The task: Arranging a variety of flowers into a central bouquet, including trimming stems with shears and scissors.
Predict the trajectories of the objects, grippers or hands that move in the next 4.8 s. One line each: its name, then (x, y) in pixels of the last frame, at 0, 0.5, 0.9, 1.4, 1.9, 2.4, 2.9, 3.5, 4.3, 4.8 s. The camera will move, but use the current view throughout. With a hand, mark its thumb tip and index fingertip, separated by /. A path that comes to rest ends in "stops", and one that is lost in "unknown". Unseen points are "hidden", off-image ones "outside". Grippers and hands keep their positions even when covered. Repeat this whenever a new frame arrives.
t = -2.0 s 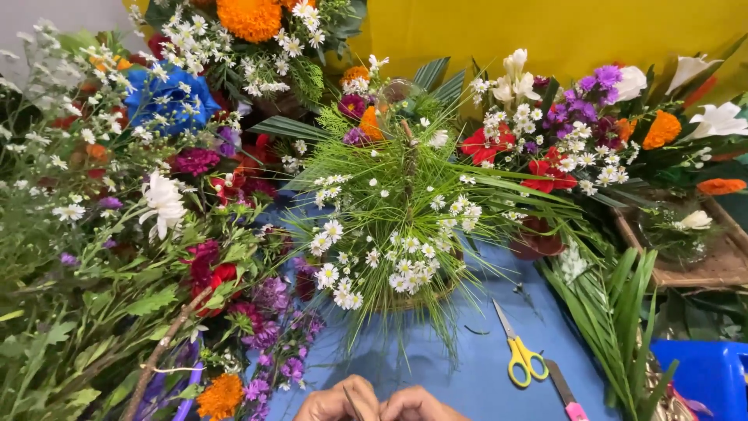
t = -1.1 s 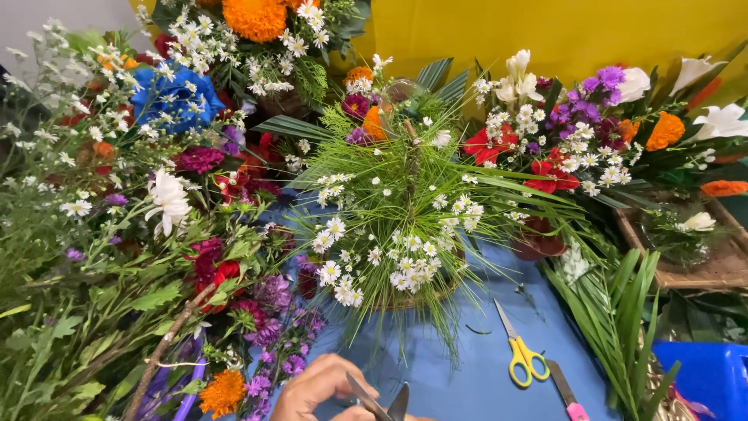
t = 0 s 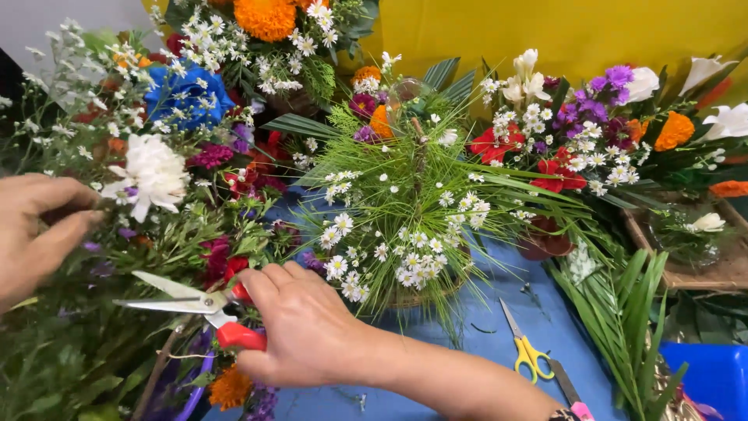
red-handled shears: (215, 306) (191, 285) (185, 288) (192, 284) (190, 281) (192, 284) (194, 277) (190, 274) (429, 325) (520, 345)
white chrysanthemum: (148, 175) (198, 195) (192, 201) (190, 199) (200, 206) (197, 204) (190, 201) (198, 202) hidden hidden
left hand: (91, 220)/(95, 213) (131, 227)/(136, 220) (139, 233)/(134, 236) (142, 237)/(152, 224) (147, 241)/(158, 229) (148, 237)/(161, 222) (141, 236)/(154, 222) (150, 237)/(156, 228) unknown
right hand: (244, 349)/(243, 291) (223, 324)/(236, 278) (211, 328)/(227, 276) (220, 323)/(233, 272) (215, 306)/(227, 273) (221, 312)/(231, 269) (218, 309)/(239, 272) (211, 304)/(227, 265) (317, 399)/(312, 391) (532, 379)/(521, 328)

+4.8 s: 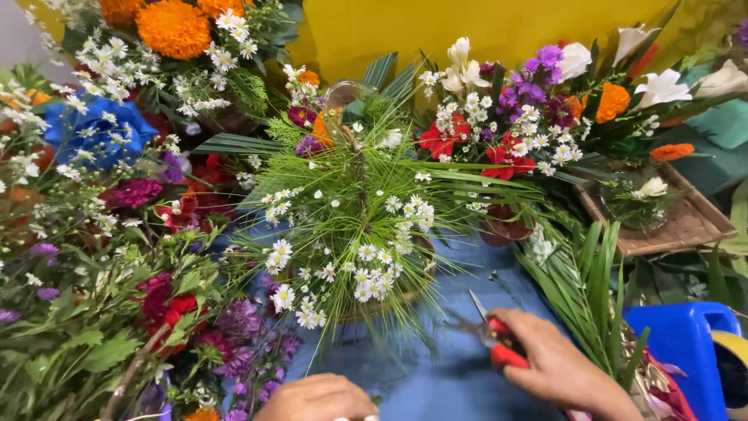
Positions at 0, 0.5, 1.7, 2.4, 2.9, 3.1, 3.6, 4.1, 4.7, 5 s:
red-handled shears: (491, 337) (503, 291) (511, 292) stops
white chrysanthemum: hidden (447, 327) (522, 327) (516, 232) (564, 291) (566, 314) (556, 304) (479, 258) (444, 239) (457, 235)
left hand: outside (428, 359)/(429, 360) (433, 328)/(437, 312) (404, 334)/(424, 288) (431, 318)/(449, 271) (427, 322)/(440, 282) (445, 331)/(438, 290) (404, 375)/(412, 326) (261, 293)/(257, 269) (305, 303)/(296, 280)
right hand: (507, 369)/(491, 319) (501, 315)/(530, 279) (458, 333)/(459, 328) (488, 289)/(502, 254) (506, 295)/(500, 281) (506, 291)/(503, 285) (491, 291)/(487, 284) (449, 259)/(442, 247) (421, 262)/(420, 250) (420, 260)/(419, 241)

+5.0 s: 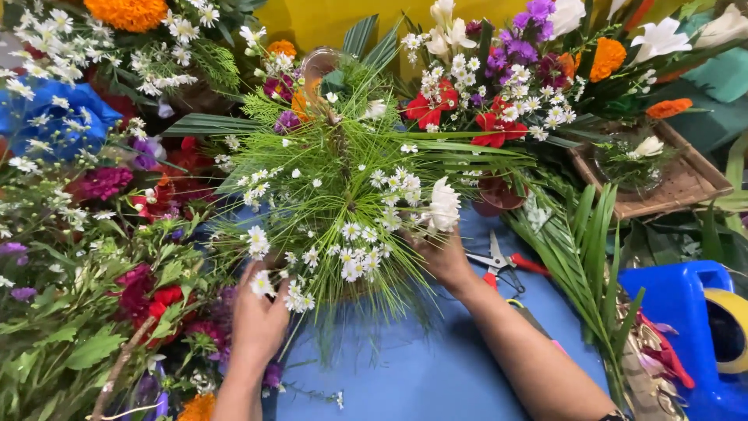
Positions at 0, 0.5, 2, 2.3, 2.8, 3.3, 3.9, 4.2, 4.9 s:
white chrysanthemum: (442, 207) (418, 218) (420, 215) (417, 215) (413, 213) (409, 216) (406, 218) (409, 213) (413, 213)
left hand: (288, 285)/(279, 262) (291, 285)/(289, 274) (296, 285)/(292, 267) (294, 289)/(289, 260) stops
right hand: (405, 234)/(404, 215) (424, 226)/(419, 217) (439, 252)/(437, 242) (439, 254)/(437, 242) (444, 255)/(442, 242) (442, 255)/(442, 242) (441, 256)/(441, 241) (439, 256)/(439, 239) (423, 258)/(422, 240)

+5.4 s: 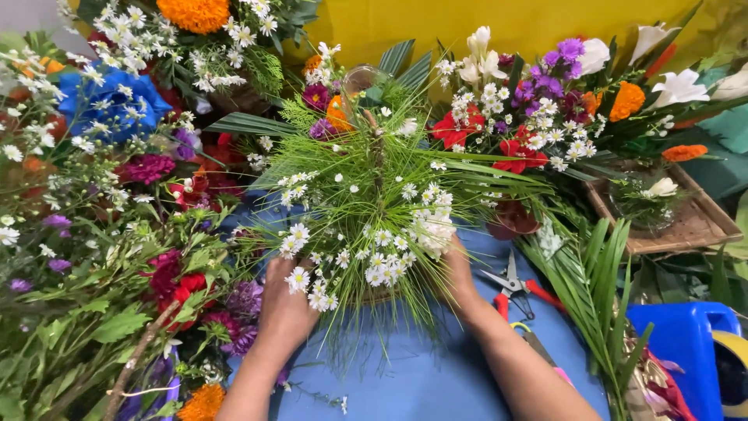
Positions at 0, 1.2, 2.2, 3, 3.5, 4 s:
white chrysanthemum: (434, 230) (443, 236) (484, 237) (461, 242) (456, 238) (458, 236)
left hand: (302, 308)/(307, 278) (312, 294)/(304, 268) (318, 296)/(308, 270) stops
right hand: (435, 280)/(436, 261) (423, 262)/(428, 237) (439, 242)/(432, 234) (434, 265)/(433, 242) (430, 257)/(432, 243) (435, 259)/(439, 237)

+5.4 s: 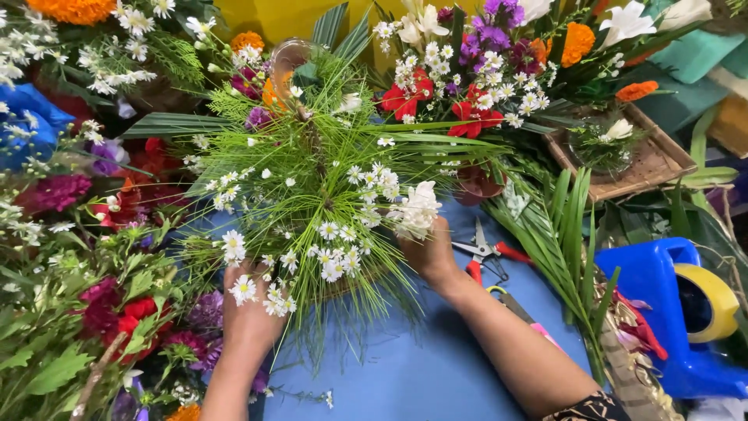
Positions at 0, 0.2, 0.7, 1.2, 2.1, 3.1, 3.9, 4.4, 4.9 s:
white chrysanthemum: (417, 210) (418, 209) (401, 221) (387, 235) stops
bunch of leafy magenta flower stems with a twig: (51, 354) (51, 354) (51, 354) (51, 354) (51, 354) (51, 354) (51, 354) (51, 354) (39, 370)
left hand: (282, 288)/(261, 272) (282, 290)/(262, 273) (280, 291)/(265, 272) (278, 291)/(261, 277) (279, 307)/(273, 275) outside/(412, 395) outside outside/(239, 388) (59, 408)/(40, 399)
right hand: (403, 230)/(386, 210) (401, 232)/(396, 217) (395, 234)/(390, 216) (382, 246)/(376, 229) outside outside outside (333, 365)/(318, 351) (337, 357)/(324, 341)

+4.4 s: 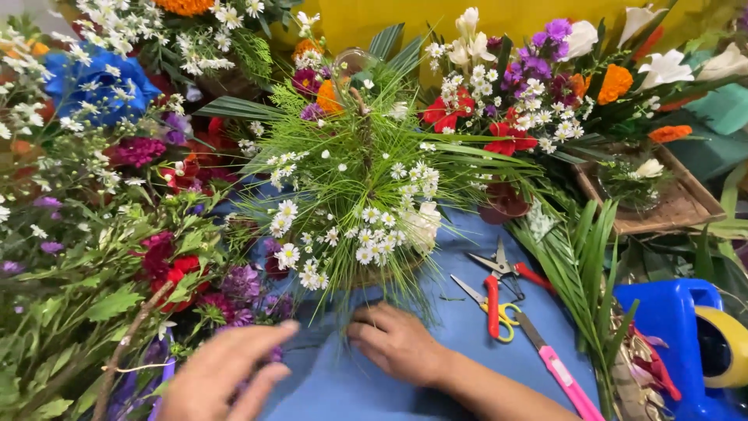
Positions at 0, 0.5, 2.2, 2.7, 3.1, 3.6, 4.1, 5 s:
bunch of leafy magenta flower stems with a twig: (93, 304) (89, 310) hidden hidden hidden (61, 298) (79, 308) (98, 318)
left hand: (281, 377)/(286, 335) (120, 335)/(107, 323) unknown

